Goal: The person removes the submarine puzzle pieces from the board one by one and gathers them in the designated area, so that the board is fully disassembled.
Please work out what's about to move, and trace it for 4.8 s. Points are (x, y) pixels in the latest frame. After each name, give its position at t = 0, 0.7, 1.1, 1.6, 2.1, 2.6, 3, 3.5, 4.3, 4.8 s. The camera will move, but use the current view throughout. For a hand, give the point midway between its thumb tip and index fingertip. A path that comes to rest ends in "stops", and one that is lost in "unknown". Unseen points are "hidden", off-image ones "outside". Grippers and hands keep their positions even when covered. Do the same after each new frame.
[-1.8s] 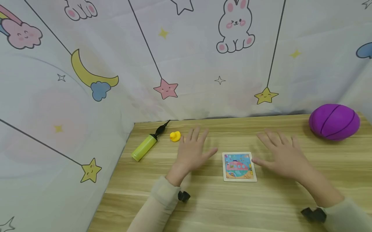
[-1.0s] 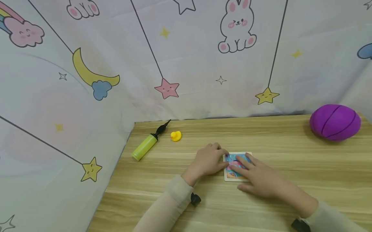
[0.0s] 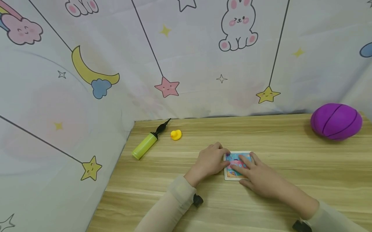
blue corner puzzle piece with pink spot: (230, 157) (230, 157) (230, 157) (230, 156) (231, 157) (212, 152) (195, 154) stops
left hand: (226, 158) (226, 158) (226, 158) (226, 155) (227, 154) (208, 147) (192, 149) (190, 150) (217, 151) (229, 156)

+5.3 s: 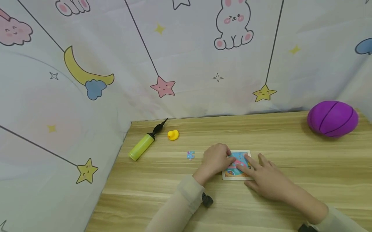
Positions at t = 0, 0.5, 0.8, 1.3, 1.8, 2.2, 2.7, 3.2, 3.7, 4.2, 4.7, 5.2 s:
blue edge puzzle piece: (237, 155) (236, 156) (236, 155) (224, 152) (206, 151) (203, 152) stops
left hand: (229, 157) (229, 156) (227, 154) (215, 149) (199, 148) (195, 150) (195, 150) (213, 152) (232, 157) (237, 159) stops

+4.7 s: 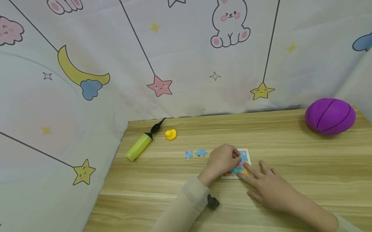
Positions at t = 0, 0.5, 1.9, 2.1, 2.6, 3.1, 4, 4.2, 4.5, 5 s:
blue corner puzzle piece: (244, 155) (243, 155) (211, 159) (211, 159) (211, 159) (214, 154) stops
left hand: (235, 157) (235, 157) (207, 152) (205, 152) (208, 157) (209, 157) (217, 154) (220, 160) stops

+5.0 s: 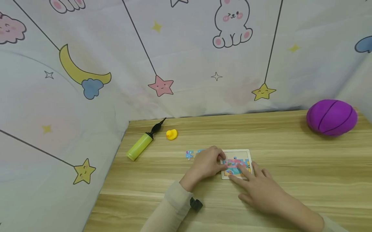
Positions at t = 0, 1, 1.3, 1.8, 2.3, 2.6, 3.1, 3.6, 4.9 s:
pink submarine tail puzzle piece: (227, 163) (190, 164) (189, 166) stops
pink submarine center puzzle piece: (236, 162) (236, 162) (236, 162) (236, 162) (236, 162) (236, 162) (237, 163) (236, 163) (224, 161)
left hand: (222, 163) (185, 159) (183, 161) (192, 159) (217, 159) (227, 161) (231, 164) (230, 163) (218, 158)

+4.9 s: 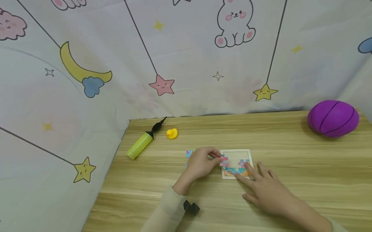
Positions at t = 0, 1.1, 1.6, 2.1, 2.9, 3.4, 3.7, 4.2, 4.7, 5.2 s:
pink submarine center puzzle piece: (224, 161) (202, 166) (202, 166) (202, 166) (202, 166) (202, 166) (202, 166) (202, 166) hidden hidden
pink and blue submarine nose puzzle piece: (244, 162) (244, 162) (244, 162) (244, 162) (244, 162) (246, 164) (246, 164) (244, 162) (231, 160) (215, 163)
left hand: (218, 158) (198, 162) (205, 159) (226, 159) (237, 163) (238, 162) (237, 161) (236, 159) (223, 156) (209, 159)

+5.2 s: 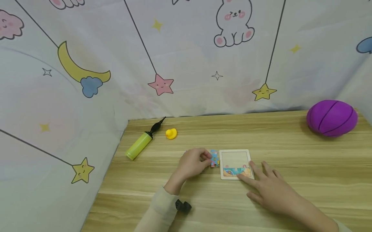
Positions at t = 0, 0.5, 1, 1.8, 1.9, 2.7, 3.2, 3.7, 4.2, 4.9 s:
orange and teal corner puzzle piece: (228, 172) (228, 172) (228, 172) (228, 172) (228, 172) (228, 171) (229, 172) (213, 172) (189, 176) (186, 178)
left hand: (208, 159) (206, 162) (211, 162) (223, 170) (223, 170) (224, 169) (223, 166) (208, 164) (186, 169) (182, 172)

